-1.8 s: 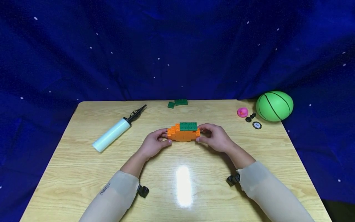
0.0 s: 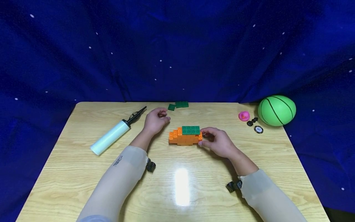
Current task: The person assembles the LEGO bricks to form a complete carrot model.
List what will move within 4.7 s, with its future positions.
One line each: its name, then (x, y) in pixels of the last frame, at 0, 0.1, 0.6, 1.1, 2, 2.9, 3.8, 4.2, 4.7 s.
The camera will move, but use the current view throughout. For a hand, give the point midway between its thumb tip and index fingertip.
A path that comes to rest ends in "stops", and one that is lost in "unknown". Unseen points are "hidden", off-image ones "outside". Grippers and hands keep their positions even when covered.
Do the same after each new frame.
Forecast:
small green square LEGO brick: (171, 107) (171, 107) (171, 107) (171, 107) (170, 111) (171, 113) (173, 119) (173, 123) (176, 129)
left hand: (171, 114) (172, 112) (172, 108) (174, 107) (173, 110) (174, 113) (177, 119) (178, 123) (180, 129)

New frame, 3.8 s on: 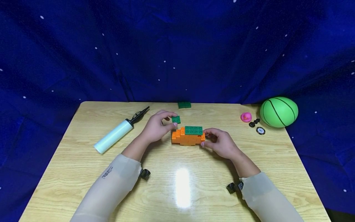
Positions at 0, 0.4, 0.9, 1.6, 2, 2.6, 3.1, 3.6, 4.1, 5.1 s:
small green square LEGO brick: (176, 119) (176, 123) (179, 129) stops
left hand: (180, 119) (180, 123) (183, 129) (183, 129) (184, 129) (184, 129) (184, 129) (184, 130) (180, 124) (178, 112)

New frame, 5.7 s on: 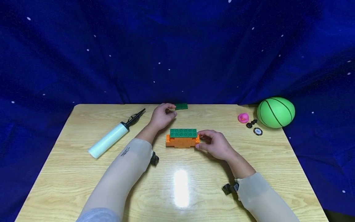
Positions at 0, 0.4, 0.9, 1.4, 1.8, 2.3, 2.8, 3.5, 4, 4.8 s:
small green square LEGO brick: (178, 107) (178, 107) (178, 107) (176, 110) (172, 114) (170, 116) (171, 119) (170, 121) (167, 122) (167, 130)
left hand: (178, 110) (178, 108) (181, 108) (178, 112) (176, 115) (175, 116) (175, 118) (175, 120) (172, 121) (173, 128)

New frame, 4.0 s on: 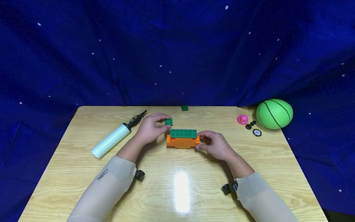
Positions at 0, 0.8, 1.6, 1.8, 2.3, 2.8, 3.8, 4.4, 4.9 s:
small green square LEGO brick: (169, 122) (168, 129) (170, 132) stops
left hand: (173, 122) (173, 128) (176, 131) (176, 131) (176, 131) (175, 131) (173, 139) stops
right hand: (198, 140) (197, 139) (198, 140) (198, 140) (198, 139) (198, 139) (197, 139) (199, 137) (197, 131)

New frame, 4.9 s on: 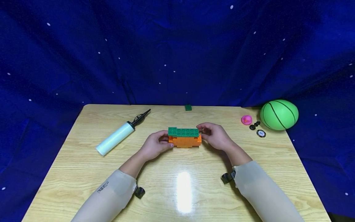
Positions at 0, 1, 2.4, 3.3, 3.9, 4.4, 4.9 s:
small green square LEGO brick: (188, 107) (188, 107) (189, 111) (195, 118) (197, 121) (200, 122) (202, 123)
right hand: (200, 130) (195, 120) (191, 112) (196, 118) (197, 120) (199, 121) (201, 122)

